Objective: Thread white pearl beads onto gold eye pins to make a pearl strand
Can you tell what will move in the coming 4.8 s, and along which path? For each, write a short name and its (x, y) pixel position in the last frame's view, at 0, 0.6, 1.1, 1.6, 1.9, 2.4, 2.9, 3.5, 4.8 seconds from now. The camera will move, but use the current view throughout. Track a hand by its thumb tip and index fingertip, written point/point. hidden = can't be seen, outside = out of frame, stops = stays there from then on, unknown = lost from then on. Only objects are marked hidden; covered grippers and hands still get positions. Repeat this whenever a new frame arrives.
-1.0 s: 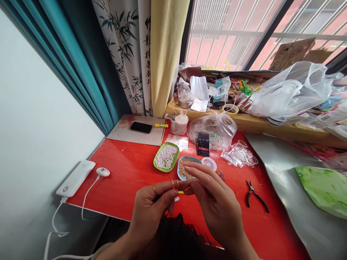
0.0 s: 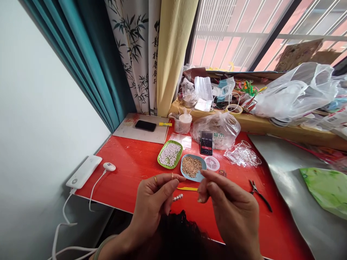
white pearl strand: (178, 197) hidden hidden hidden (165, 187) (179, 187) (176, 188) (178, 193) hidden
left hand: (178, 177)/(183, 178) (175, 191)/(183, 186) (174, 191)/(183, 184) (173, 189)/(180, 179) (173, 192)/(181, 176) (170, 189)/(181, 175) (170, 188)/(183, 173) (174, 191)/(185, 175) (170, 187)/(183, 170)
right hand: (205, 182)/(204, 171) (189, 201)/(185, 214) (189, 196)/(186, 214) (187, 193)/(185, 210) (184, 193)/(180, 204) (184, 190)/(180, 192) (182, 192)/(177, 198) (186, 192)/(180, 206) (179, 191)/(174, 197)

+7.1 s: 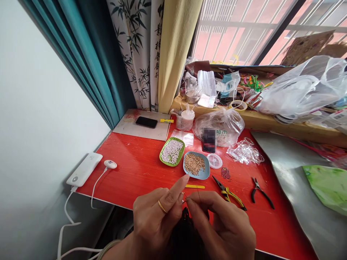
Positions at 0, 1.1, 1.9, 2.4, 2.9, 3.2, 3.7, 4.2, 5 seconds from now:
white pearl strand: (183, 201) (178, 209) (179, 173) (190, 170) (201, 183) (211, 179) (208, 182) (210, 187) (218, 182)
left hand: (177, 196)/(185, 176) (188, 177)/(195, 182) (194, 152)/(189, 148) (190, 148)/(194, 143) (194, 149)/(191, 150) (184, 151)/(183, 149) (195, 162)/(195, 158) (197, 155)/(197, 153) (215, 170)/(212, 161)
right hand: (191, 201)/(187, 208) (190, 186)/(178, 191) (186, 160)/(178, 162) (191, 156)/(186, 154) (204, 161)/(199, 159) (217, 175)/(212, 173) (212, 182)/(207, 184) (213, 177)/(209, 177) (226, 177)/(220, 174)

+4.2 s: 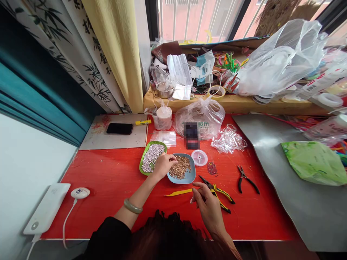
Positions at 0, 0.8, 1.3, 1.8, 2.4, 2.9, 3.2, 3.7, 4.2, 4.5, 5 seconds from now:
white pearl strand: (192, 200) outside outside outside hidden hidden outside hidden outside outside outside
small gold bead: hidden (161, 234) outside outside hidden hidden hidden outside hidden hidden hidden
left hand: (178, 159)/(178, 156) (168, 236)/(158, 229) outside outside unknown
right hand: (194, 188)/(191, 186) (186, 242)/(175, 246) outside outside outside outside outside outside (157, 251)/(146, 234) outside (156, 224)/(160, 245)

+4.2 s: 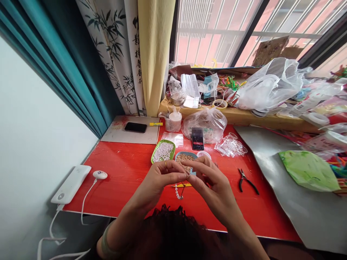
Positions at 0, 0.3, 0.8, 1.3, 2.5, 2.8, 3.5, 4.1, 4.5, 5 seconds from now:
white pearl strand: (177, 193) (182, 192) (180, 186) (181, 203) (177, 196) (175, 194) (170, 181) (174, 193) (181, 190) (174, 201)
left hand: (187, 174)/(185, 177) (191, 173)/(186, 174) (188, 178)/(186, 178) (189, 187)/(187, 187) (194, 183)/(190, 179) (190, 181)/(187, 178) (171, 159)/(170, 159) (181, 173)/(179, 176) (183, 171)/(180, 172) (182, 181)/(179, 185)
right hand: (187, 173)/(181, 163) (186, 173)/(181, 169) (188, 156)/(188, 170) (203, 146)/(207, 155) (190, 176)/(185, 174) (193, 182)/(184, 176) (176, 173)/(175, 170) (175, 178)/(175, 180) (181, 175)/(181, 176) (184, 175)/(184, 177)

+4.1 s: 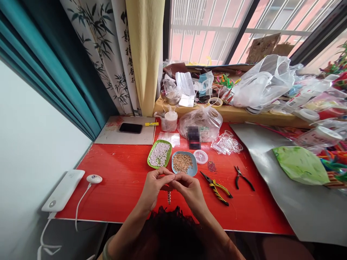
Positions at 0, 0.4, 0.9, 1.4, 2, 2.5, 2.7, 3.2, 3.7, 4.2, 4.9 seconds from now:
white pearl strand: (169, 196) (176, 193) (169, 205) (169, 208) (180, 205) (177, 210) (168, 210) (165, 208) (163, 211) (161, 211) (162, 207)
left hand: (176, 175)/(174, 179) (178, 173)/(175, 174) (178, 184)/(174, 188) (169, 179)/(168, 184) (179, 193)/(181, 189) (184, 194)/(181, 196) (179, 188)/(177, 191) (169, 180)/(168, 184) (168, 184)/(166, 189) (171, 188)/(169, 192) (171, 187)/(170, 191)
right hand: (171, 180)/(171, 182) (177, 177)/(176, 178) (179, 177)/(180, 180) (182, 182)/(182, 184) (182, 201)/(178, 204) (183, 190)/(182, 195) (176, 185)/(177, 187) (179, 166)/(180, 166) (181, 165)/(182, 162) (174, 164)/(175, 161) (181, 163)/(182, 160)

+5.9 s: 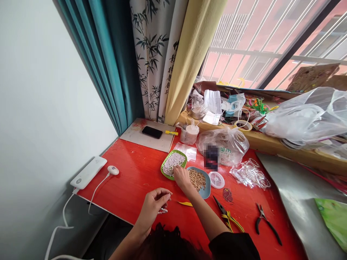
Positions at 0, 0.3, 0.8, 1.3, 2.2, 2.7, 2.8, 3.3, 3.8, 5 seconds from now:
white pearl strand: (163, 210) (165, 203) (168, 191) (176, 198) (179, 215) (187, 221) (187, 225) (185, 237) (185, 244) (172, 241)
white pearl bead: hidden hidden hidden hidden (183, 204) (188, 214) (188, 216) (189, 226) (190, 227) (196, 248)
left hand: (173, 194)/(171, 194) (172, 192)/(171, 192) (174, 179)/(172, 176) (179, 190)/(175, 186) (184, 203)/(183, 201) (191, 211)/(186, 210) (192, 213)/(187, 210) (191, 228)/(189, 223) (192, 224)/(191, 224) (203, 258)/(208, 250)
right hand: (171, 174)/(173, 170) (173, 170)/(174, 167) (181, 180)/(181, 180) (182, 194)/(179, 191) (192, 217)/(188, 218) (193, 221)/(190, 223) (192, 224)/(190, 220) (192, 235)/(190, 223) (195, 236)/(200, 236) (197, 250)/outside

